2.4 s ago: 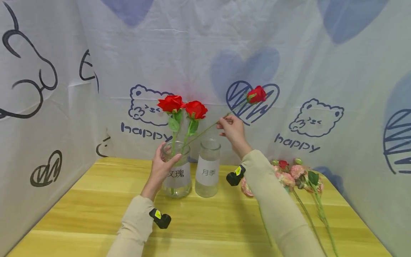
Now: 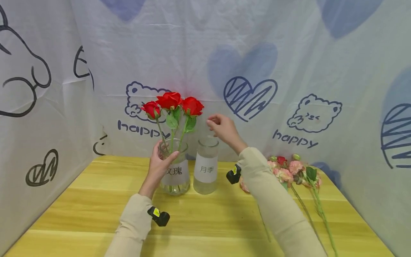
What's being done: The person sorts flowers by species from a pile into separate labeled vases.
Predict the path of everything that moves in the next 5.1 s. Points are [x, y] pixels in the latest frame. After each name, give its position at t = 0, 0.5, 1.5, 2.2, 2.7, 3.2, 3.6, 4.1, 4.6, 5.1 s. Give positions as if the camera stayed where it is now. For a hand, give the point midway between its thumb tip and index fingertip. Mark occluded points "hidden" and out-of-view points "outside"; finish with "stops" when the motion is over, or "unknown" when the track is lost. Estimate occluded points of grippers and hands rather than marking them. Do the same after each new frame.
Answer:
red rose: [282, 161] [282, 161] [282, 161] [282, 161] [282, 161] [282, 161] [282, 161] [286, 154] [291, 147] [295, 138]
right hand: [206, 122] [238, 127] [277, 149] [288, 165] [291, 176] [292, 182] [289, 187] unknown

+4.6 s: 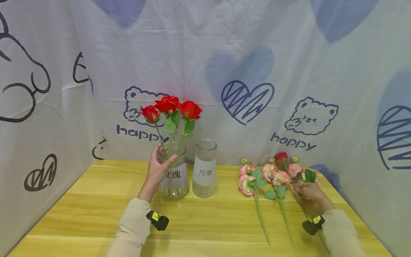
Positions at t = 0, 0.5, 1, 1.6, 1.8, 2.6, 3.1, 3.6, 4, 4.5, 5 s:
red rose: [288, 149] [293, 140] [294, 129] [309, 141] [310, 139] [307, 121] [291, 110] [279, 108] [275, 114] [265, 111] [251, 94]

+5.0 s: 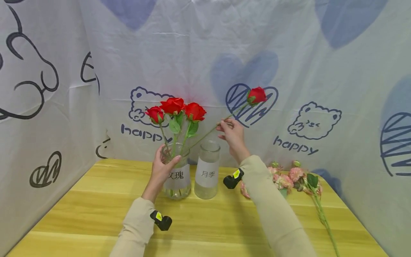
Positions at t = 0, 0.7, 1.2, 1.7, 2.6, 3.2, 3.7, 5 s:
red rose: [256, 97] [204, 80] [189, 101] stops
left hand: [172, 149] [172, 148] [172, 149] [172, 148] [164, 149] [185, 159] [204, 163] [207, 161]
right hand: [219, 122] [188, 122] [185, 127] [200, 127] [238, 133] [254, 153] [258, 166] [259, 188]

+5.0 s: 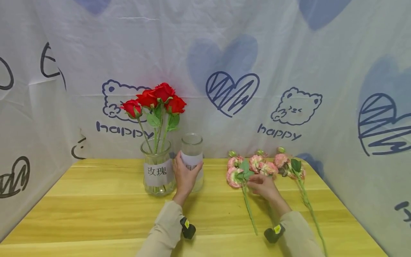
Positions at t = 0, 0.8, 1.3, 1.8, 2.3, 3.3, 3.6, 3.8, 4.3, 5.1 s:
pink China rose sprig: [238, 173] [238, 173] [238, 172] [245, 161] [253, 148] [261, 127] [260, 120] [260, 117] [257, 114] [242, 110]
right hand: [245, 178] [241, 185] [242, 181] [241, 175] [244, 164] [247, 139] [243, 129] [240, 125] [236, 121] [223, 122]

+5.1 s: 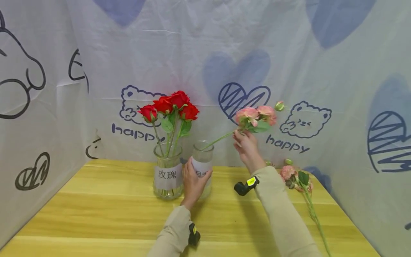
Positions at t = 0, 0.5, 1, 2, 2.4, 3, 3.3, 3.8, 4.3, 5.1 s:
pink China rose sprig: [253, 119] [237, 111] [213, 112] [202, 132] stops
right hand: [233, 130] [222, 128] [209, 133] [214, 136] [223, 139] [240, 154] [250, 162] [261, 174] [268, 182] [270, 194]

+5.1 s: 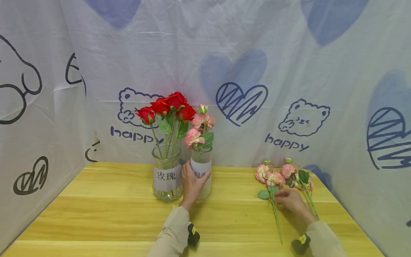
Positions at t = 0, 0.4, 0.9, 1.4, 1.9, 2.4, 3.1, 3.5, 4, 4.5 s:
pink China rose sprig: [270, 178] [270, 178] [271, 176] [271, 167] [273, 158] [279, 151] [276, 134] [272, 125] [267, 114] [258, 104]
right hand: [270, 194] [270, 197] [272, 195] [269, 186] [266, 180] [261, 172] [252, 149] [247, 139] [240, 129] [232, 125]

